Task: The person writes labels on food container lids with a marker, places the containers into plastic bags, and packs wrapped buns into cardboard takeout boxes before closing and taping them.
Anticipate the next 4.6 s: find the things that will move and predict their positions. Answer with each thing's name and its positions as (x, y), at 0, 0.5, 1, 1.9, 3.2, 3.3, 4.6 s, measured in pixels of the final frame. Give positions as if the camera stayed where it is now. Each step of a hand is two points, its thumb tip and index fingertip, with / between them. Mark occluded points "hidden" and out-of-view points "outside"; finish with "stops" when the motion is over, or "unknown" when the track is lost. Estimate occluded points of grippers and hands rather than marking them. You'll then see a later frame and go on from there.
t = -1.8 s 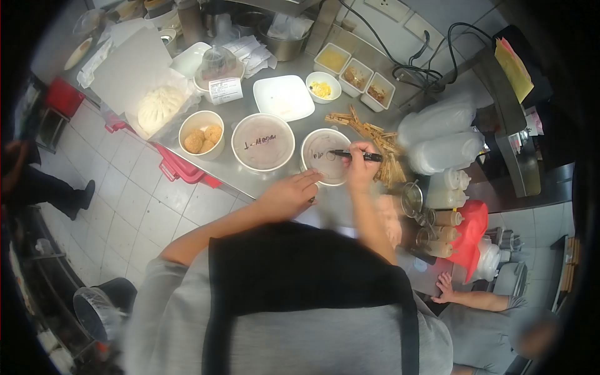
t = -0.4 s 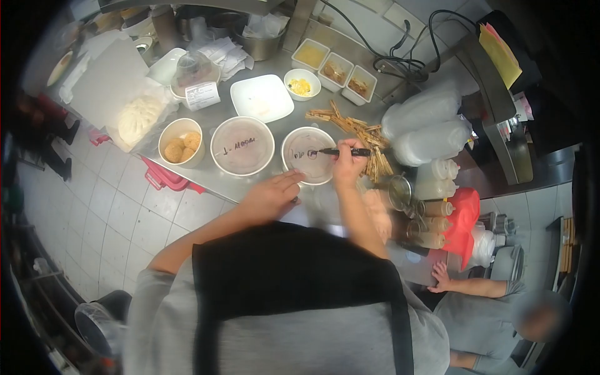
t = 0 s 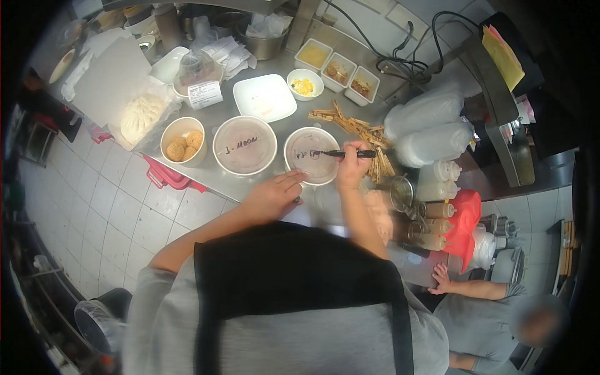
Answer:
black marker: (349, 154) (351, 153) (347, 163) (309, 210) (344, 143) stops
left hand: (298, 202)/(294, 193) (298, 203)/(297, 191) (300, 192)/(293, 185) (300, 209)/(300, 194) (226, 173)/(215, 154) (215, 174)/(202, 153) (213, 186)/(207, 170)
right hand: (347, 142)/(348, 148) (350, 142)/(351, 146) (341, 153)/(344, 156) (311, 221)/(320, 216) (348, 150)/(346, 156) (354, 153)/(351, 157) (463, 277)/(463, 276)

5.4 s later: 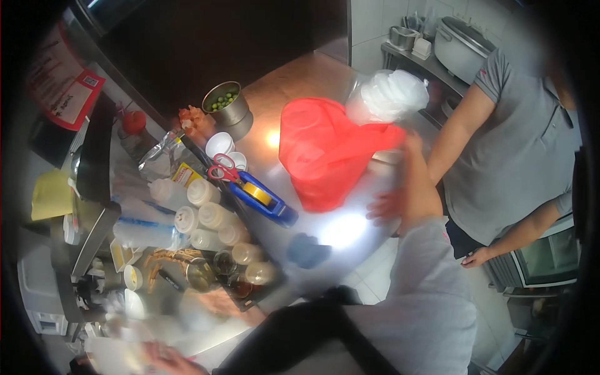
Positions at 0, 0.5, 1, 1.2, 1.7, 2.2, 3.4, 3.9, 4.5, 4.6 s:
red bag: (323, 150) (327, 151) (321, 145) (317, 142) (306, 133) (312, 139) (299, 145) stops
clear plastic bag of white lids: (389, 97) (389, 97) (389, 97) (395, 106) (404, 72) (399, 79) (381, 132) (384, 209) (390, 240) (398, 236)
left hand: (171, 346)/(156, 342) (311, 223)/(321, 186) (322, 177)/(325, 170) (307, 175)/(313, 170) (276, 155)/(276, 150) (294, 168)/(298, 162) (371, 145)/(361, 125) (368, 223)/(360, 201) (385, 264)/(391, 234) (395, 253)/(396, 220)
right hand: (406, 137)/(410, 129) (399, 138)/(409, 129) (412, 128)/(441, 132) (421, 109)/(435, 119) (431, 55)/(435, 52) (431, 44)/(425, 40) (402, 137)/(412, 135) (414, 211)/(432, 193) (395, 189)/(400, 178) (393, 201)/(394, 188)

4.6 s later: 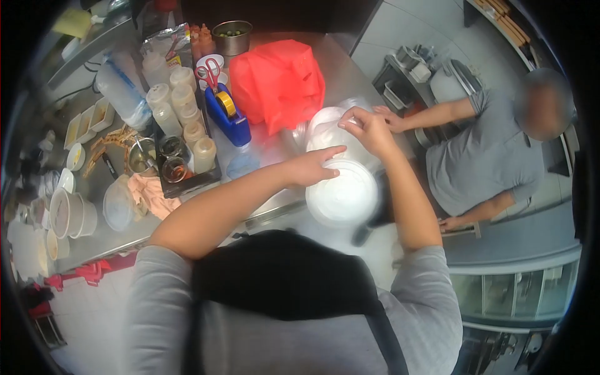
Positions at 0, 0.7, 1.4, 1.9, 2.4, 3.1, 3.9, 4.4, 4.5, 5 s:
clear plastic bag of white lids: (339, 169) (359, 130) (369, 140) (378, 138) (358, 134) (312, 140) (272, 261) (283, 267) (289, 263) (285, 289)
left hand: (334, 173)/(342, 147) (361, 165)/(361, 155) (341, 160)/(346, 130) (353, 160)/(358, 121) (345, 153)/(355, 108) (341, 136)/(319, 115) (254, 347)/(233, 317) (255, 352)/(244, 329) (266, 343)/(252, 323) (263, 342)/(260, 324)
right hand: (344, 126)/(349, 117) (393, 114)/(381, 105) (402, 137)/(398, 114) (409, 130)/(395, 113) (380, 115)/(379, 97) (385, 117)/(380, 112) (327, 139)/(325, 118) (327, 138)/(328, 132) (326, 135)/(327, 131) (329, 140)/(327, 136)

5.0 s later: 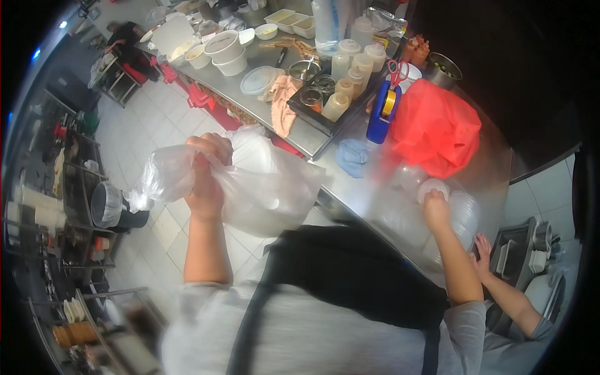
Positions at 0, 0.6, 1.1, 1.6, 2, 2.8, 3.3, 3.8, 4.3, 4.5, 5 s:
clear plastic bag of white lids: (253, 183) (291, 184) (300, 179) (301, 178) (297, 177) (381, 168) (449, 189) (416, 217) (416, 233) (421, 253) (411, 271)
clear plastic bin of lids: (424, 214) (424, 214) (424, 214) (424, 214) (424, 214) (424, 214) (424, 214) (424, 214) (440, 234) (440, 247) (421, 256)
clear round lid: hidden hidden hidden hidden hidden (399, 217) (476, 208) (435, 312) hidden hidden hidden
left hand: (197, 151)/(214, 162) (207, 154)/(222, 158) (220, 144)/(232, 151) (214, 142)/(229, 146) (217, 142)/(229, 148) (307, 94)/(321, 109) (451, 115)/(454, 131) (396, 192)/(401, 175) (415, 183)/(421, 167) (415, 199)/(422, 178) (390, 225)/(401, 214)
right hand: (426, 206)/(428, 202) (419, 233)/(414, 208) (429, 210)/(425, 203) (454, 183)/(454, 178) (400, 209)/(397, 204) (398, 224)/(395, 203) (482, 216)/(487, 206) (456, 289)/(445, 288) (378, 261)/(381, 255) (387, 275)/(387, 272) (377, 309)/(373, 308)

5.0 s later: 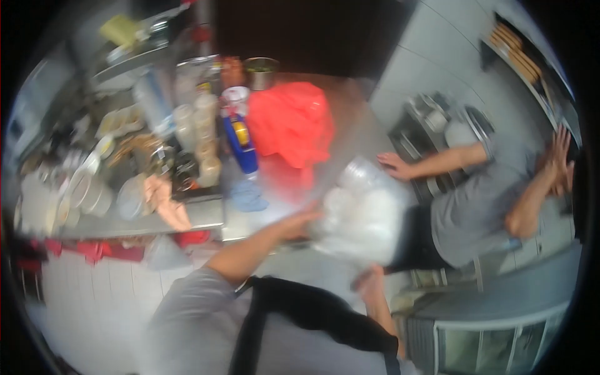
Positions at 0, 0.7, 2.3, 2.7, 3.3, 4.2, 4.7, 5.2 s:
clear plastic bag of white lids: (364, 223) (385, 281) hidden hidden hidden hidden hidden hidden
clear plastic bin of lids: (358, 208) (318, 244) hidden hidden hidden hidden hidden hidden
clear round lid: hidden hidden hidden hidden (58, 212) (75, 207) (67, 207) (66, 210)
left hand: (321, 213)/(318, 200) (249, 353)/(244, 279) unknown
right hand: (372, 265)/(369, 267) (375, 313)/(432, 309) unknown

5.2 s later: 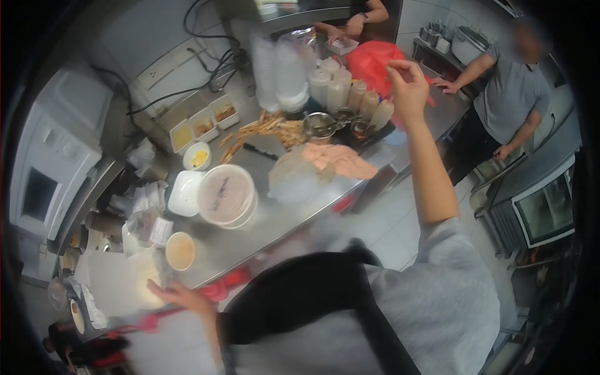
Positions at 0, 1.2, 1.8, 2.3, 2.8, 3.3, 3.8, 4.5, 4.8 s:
black marker: (260, 152) (260, 152) (260, 152) (260, 152) (260, 152) (260, 152) (260, 152) (221, 166) (186, 180)
paper cup of fried balls: (181, 251) (181, 251) (181, 251) (181, 251) (181, 251) (181, 251) (167, 281) (184, 253) (184, 253)
clear round lid: (180, 251) (180, 251) (180, 251) (180, 251) (180, 251) (180, 251) (166, 280) (183, 251) (183, 251)
strip of clear tape: hidden (378, 101) (350, 126) (281, 191) (172, 261) (183, 273) (164, 281) hidden hidden
left hand: (170, 280)/(152, 278) (384, 98)/(384, 105) (413, 84)/(409, 87) (233, 207)/(209, 230) (180, 285)/(170, 294) (181, 294)/(171, 298) (155, 296)/(158, 284) (175, 282)/(162, 286) (187, 274)/(162, 259)
right hand: (387, 71)/(388, 67) (435, 135)/(434, 125) (432, 140)/(429, 133) (343, 158)/(327, 146) (167, 227)/(165, 225) (192, 253)/(190, 239) (172, 279)/(173, 266) (260, 140)/(262, 135) (177, 177)/(177, 164)

